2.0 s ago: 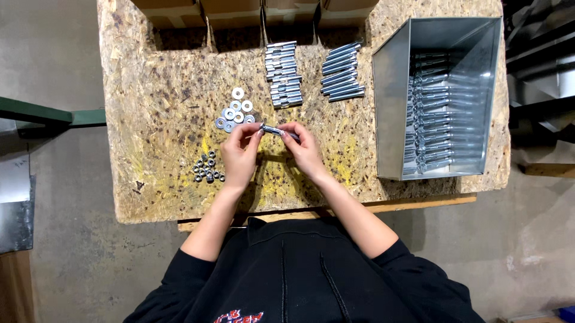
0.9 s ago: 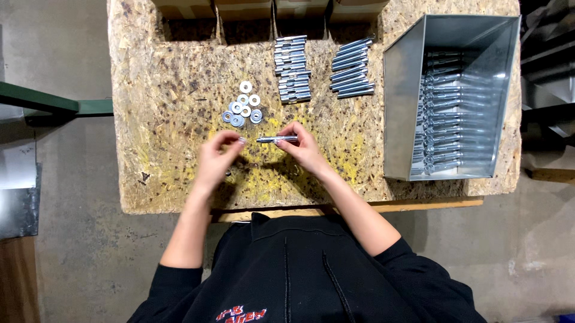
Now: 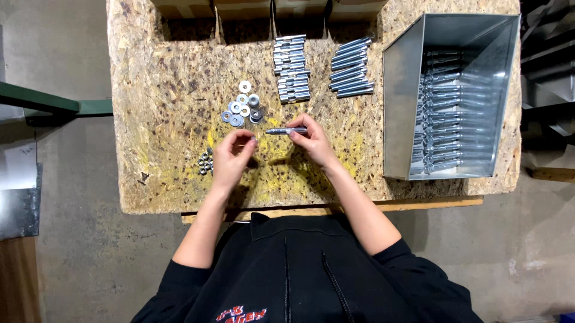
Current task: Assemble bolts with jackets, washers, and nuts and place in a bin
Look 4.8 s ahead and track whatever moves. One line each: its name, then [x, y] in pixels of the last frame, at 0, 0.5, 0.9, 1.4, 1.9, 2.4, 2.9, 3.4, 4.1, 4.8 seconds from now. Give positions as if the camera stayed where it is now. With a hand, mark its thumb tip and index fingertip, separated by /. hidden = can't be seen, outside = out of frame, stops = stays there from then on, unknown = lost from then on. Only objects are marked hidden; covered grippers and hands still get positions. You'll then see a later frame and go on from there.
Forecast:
steel bolt with jacket: [287, 131] [297, 129] [300, 131] [303, 117] [300, 114] [304, 116] [300, 122] [301, 125] [298, 128] [295, 129]
flat steel washer: [253, 100] [253, 100] [260, 74] [286, 83] [289, 99] [302, 116] [298, 121] [300, 124] [303, 131] [301, 133]
small hex nut: [254, 139] hidden hidden hidden hidden hidden hidden [249, 134] [277, 132] [273, 131]
left hand: [257, 145]/[254, 138] [248, 140]/[244, 134] [259, 84]/[248, 72] [275, 95]/[269, 93] [277, 117]/[279, 104] [290, 127]/[284, 114] [263, 125]/[263, 115] [255, 137]/[249, 133] [282, 137]/[278, 129] [271, 129]/[270, 122]
right hand: [288, 136]/[288, 128] [301, 130]/[299, 125] [308, 128]/[311, 122] [311, 120]/[316, 115] [309, 116]/[314, 112] [311, 115]/[315, 99] [307, 124]/[311, 108] [309, 125]/[312, 111] [303, 129]/[308, 111] [301, 131]/[306, 114]

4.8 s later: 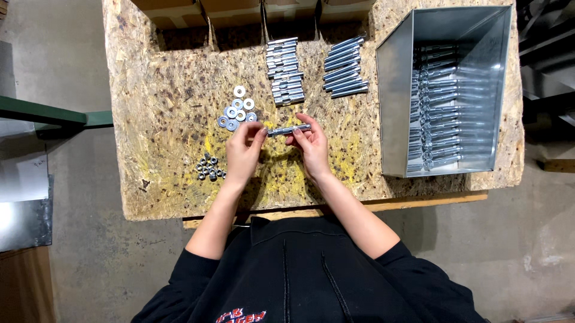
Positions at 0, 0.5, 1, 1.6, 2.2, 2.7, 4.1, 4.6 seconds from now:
steel bolt with jacket: [289, 130] [288, 132] [290, 131] [296, 135] [347, 139] [436, 111] [415, 82] hidden
flat steel washer: [271, 133] [271, 134] [274, 134] [278, 137] [327, 140] [426, 107] [407, 83] hidden
small hex nut: [267, 133] [267, 135] [271, 135] [274, 138] [323, 140] [422, 107] hidden hidden
left hand: [265, 131]/[264, 124] [265, 134]/[267, 134] [272, 137]/[271, 133] [274, 136]/[279, 143] [329, 138]/[324, 145] [385, 141]/[383, 138] [348, 132]/[351, 137] [324, 136]/[327, 140]
right hand: [295, 131]/[300, 115] [295, 132]/[299, 115] [296, 134]/[300, 118] [302, 136]/[308, 120] [351, 137]/[354, 132] [427, 119]/[425, 113] [415, 84]/[412, 80] [452, 100]/[449, 95]

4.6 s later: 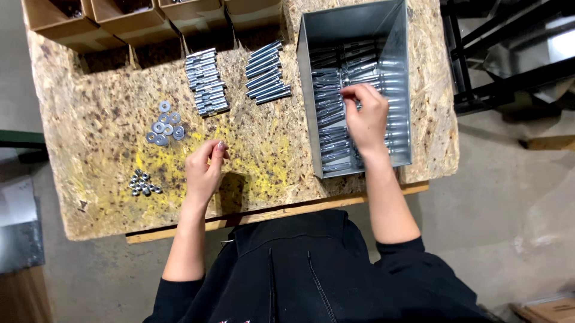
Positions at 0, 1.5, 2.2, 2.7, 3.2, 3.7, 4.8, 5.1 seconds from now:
steel bolt: [273, 98] [273, 98] [270, 112] [239, 127] [202, 142] [199, 142] [188, 136] [188, 136]
tubular steel jacket: [216, 112] [216, 112] [213, 115] [208, 123] [192, 143] [205, 141] [194, 135] [194, 135]
flat steel washer: [158, 127] [158, 127] [158, 127] [158, 127] [158, 127] hidden [169, 133] [173, 135]
left hand: [221, 144]/[227, 148] [193, 155]/[199, 157] [204, 126]/[199, 117] [196, 134]/[191, 128] [178, 150]/[175, 143] [169, 143]/[170, 136] [159, 140]/[155, 138] [162, 143]/[160, 141]
right hand: [346, 96]/[339, 92] [258, 119]/[252, 114] [271, 114]/[268, 105] [238, 133]/[237, 125] [205, 144]/[200, 138] [201, 150]/[197, 142] [194, 138]/[191, 131] [193, 138]/[192, 132]

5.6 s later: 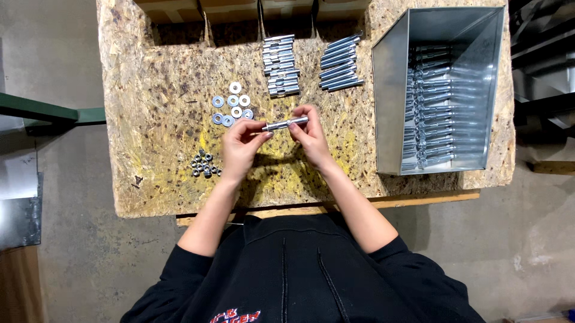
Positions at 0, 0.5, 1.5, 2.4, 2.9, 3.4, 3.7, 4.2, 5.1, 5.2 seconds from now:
small hex nut: hidden hidden [200, 157] [238, 133] [262, 135] [264, 134] [265, 135] stops
left hand: [271, 135]/[267, 126] [272, 130]/[264, 122] [205, 165]/[199, 155] [239, 137]/[233, 130] [262, 137]/[261, 133] [268, 138]/[266, 127] [264, 137]/[265, 131] [261, 137]/[261, 128] [265, 139]/[267, 140] [269, 142]/[270, 132]
right hand: [290, 123]/[292, 112] [293, 123]/[296, 108] [292, 128]/[293, 117] [291, 131]/[292, 119] [291, 130]/[294, 116] [295, 128]/[297, 114] [293, 129]/[296, 114] [294, 130]/[298, 115] [295, 134]/[299, 118] [297, 134]/[301, 118]

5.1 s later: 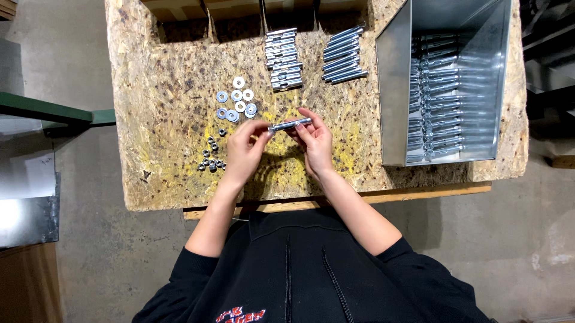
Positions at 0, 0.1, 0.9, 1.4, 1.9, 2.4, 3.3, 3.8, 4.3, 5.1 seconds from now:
steel bolt: [290, 124] [292, 124] [340, 124] [418, 132] [438, 85] [416, 99] hidden hidden hidden hidden
tubular steel jacket: [290, 124] [292, 124] [340, 124] [416, 132] [437, 86] [415, 99] hidden hidden hidden hidden
flat steel washer: [273, 128] [274, 128] [320, 128] [406, 131] [429, 84] [406, 101] hidden hidden hidden hidden
small hex nut: [270, 129] [270, 129] [317, 128] [402, 132] [428, 83] [404, 101] hidden hidden hidden hidden
steel bolt: [349, 77] [349, 77] [349, 77] [349, 77] [349, 77] [349, 77] [349, 77] [349, 77] [345, 82] [344, 96]
tubular steel jacket: [287, 87] [287, 87] [287, 87] [287, 87] [287, 87] [287, 87] [287, 87] [287, 87] [285, 90] [281, 103]
left hand: [268, 130]/[269, 131] [272, 134]/[272, 123] [321, 129]/[320, 131] [404, 133]/[398, 130] [386, 127]/[387, 125] [382, 130]/[384, 129] [352, 131]/[357, 128] [297, 129]/[298, 128] [271, 109]/[270, 98] [276, 111]/[270, 106]
right hand: [298, 125]/[302, 109] [300, 125]/[304, 110] [344, 123]/[346, 113] [412, 133]/[411, 127] [431, 94]/[431, 81] [416, 106]/[412, 98] [435, 104]/[435, 98] [382, 114]/[380, 106] [352, 92]/[355, 78] [346, 101]/[353, 99]

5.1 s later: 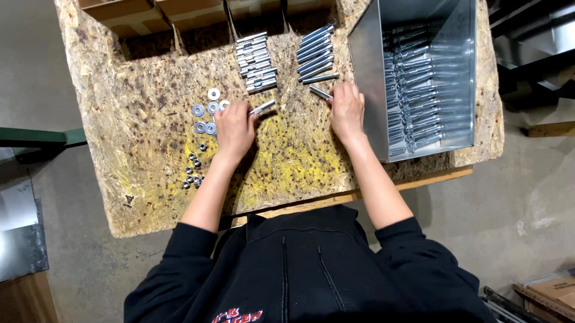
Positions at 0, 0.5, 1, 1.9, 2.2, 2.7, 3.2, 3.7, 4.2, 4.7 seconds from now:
steel bolt: [324, 94] [287, 119] [265, 130] [273, 123] [267, 122] [267, 126] [264, 130] stops
tubular steel jacket: [262, 108] [256, 123] [260, 131] [275, 123] [270, 121] [269, 126] [266, 130] stops
flat steel washer: [199, 110] [199, 110] [199, 110] [198, 106] [242, 119] [250, 125] [248, 131] [246, 136] stops
small hex nut: [202, 147] [202, 147] [202, 147] hidden hidden hidden [201, 141] [242, 137] stops
left hand: [258, 117]/[250, 113] [249, 131]/[242, 125] [258, 136]/[253, 130] [207, 114]/[198, 109] [241, 126]/[237, 122] [209, 138]/[209, 130] [209, 143]/[202, 142] [241, 140]/[239, 134] [239, 133]/[247, 138] [240, 130]/[248, 148]
right hand: [327, 100]/[334, 97] [294, 122]/[293, 119] [266, 134]/[270, 117] [283, 126]/[278, 120] [277, 125]/[272, 117] [277, 129]/[271, 122] [274, 133]/[269, 126] stops

